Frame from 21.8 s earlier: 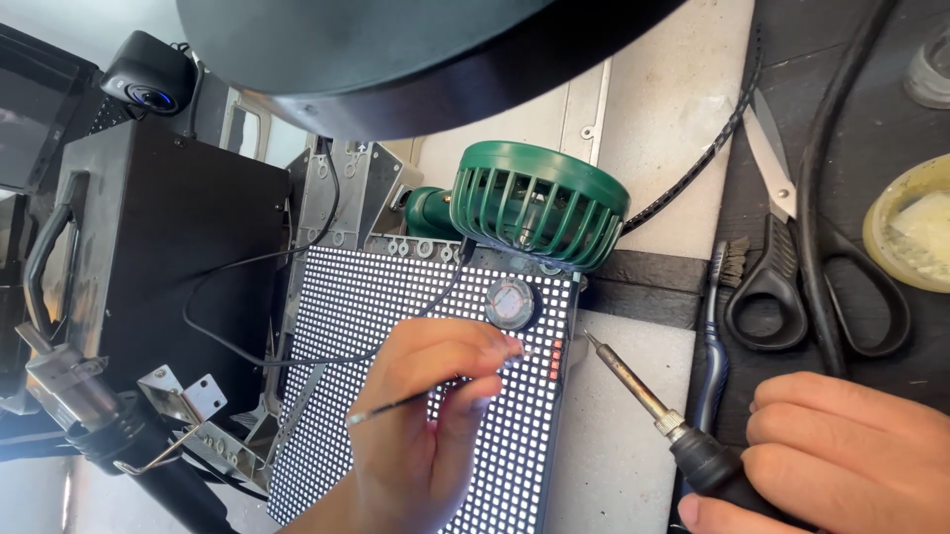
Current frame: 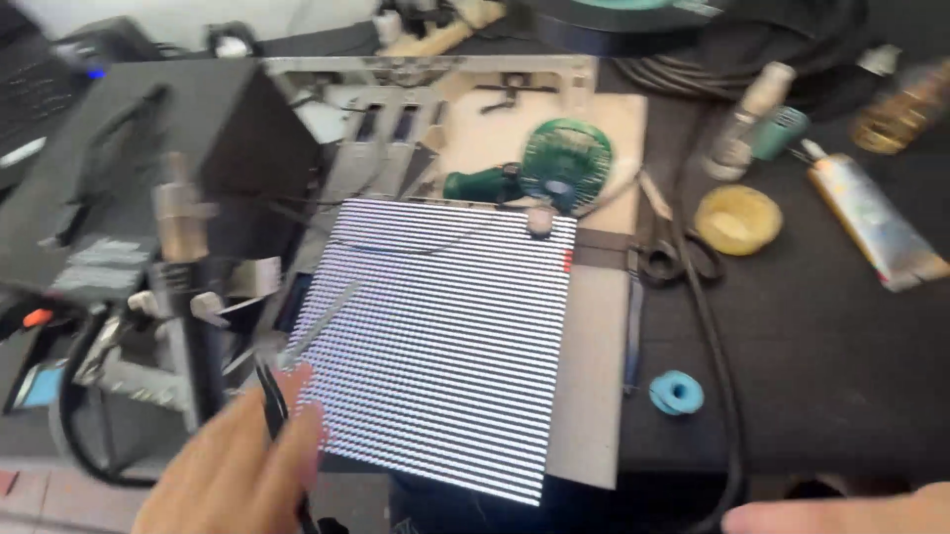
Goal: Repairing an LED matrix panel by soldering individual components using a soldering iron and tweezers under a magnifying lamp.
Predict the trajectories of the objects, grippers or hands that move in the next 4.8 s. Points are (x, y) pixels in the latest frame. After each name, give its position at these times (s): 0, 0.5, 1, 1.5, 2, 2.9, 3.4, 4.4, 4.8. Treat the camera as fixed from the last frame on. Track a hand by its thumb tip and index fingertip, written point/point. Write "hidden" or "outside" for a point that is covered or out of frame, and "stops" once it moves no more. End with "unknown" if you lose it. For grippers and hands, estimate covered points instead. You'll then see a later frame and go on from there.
black curved-tip tweezers: (278, 423) (320, 362) (384, 354) (503, 338) (526, 217) (540, 235) (549, 231) (539, 226) (539, 226)
silver metal tweezers: (321, 322) (356, 319) (491, 311) (669, 301) (651, 238) (623, 242) (623, 242) (628, 237) (628, 235)
left hand: (310, 430)/(315, 407) (329, 353)/(327, 353) unknown

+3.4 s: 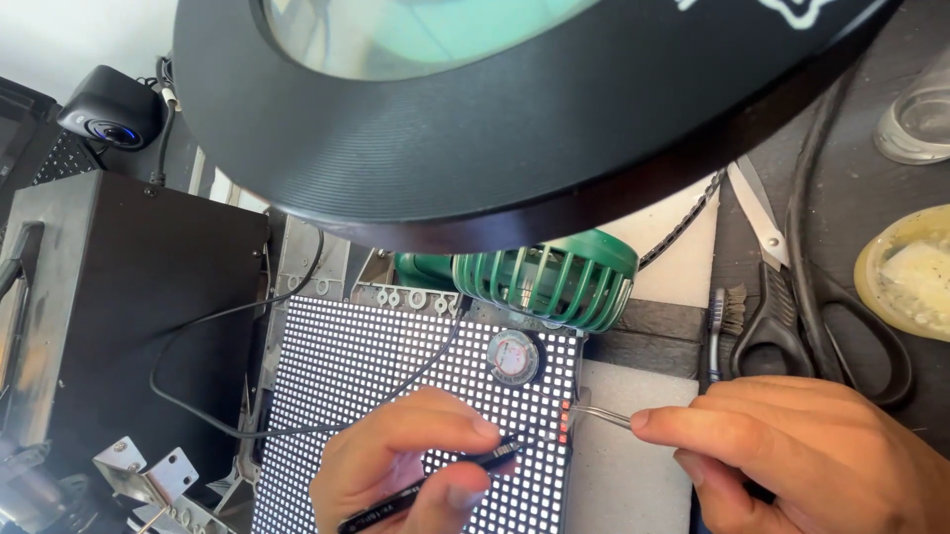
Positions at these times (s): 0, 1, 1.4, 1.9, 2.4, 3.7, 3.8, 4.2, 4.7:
black curved-tip tweezers: (438, 482) (450, 423) (452, 420) (450, 424) (454, 427) (455, 429) stops
left hand: (486, 471)/(491, 430) (502, 421)/(466, 402) (502, 418)/(470, 398) (505, 421)/(473, 408) (509, 426)/(476, 412) (509, 428)/(481, 416) stops

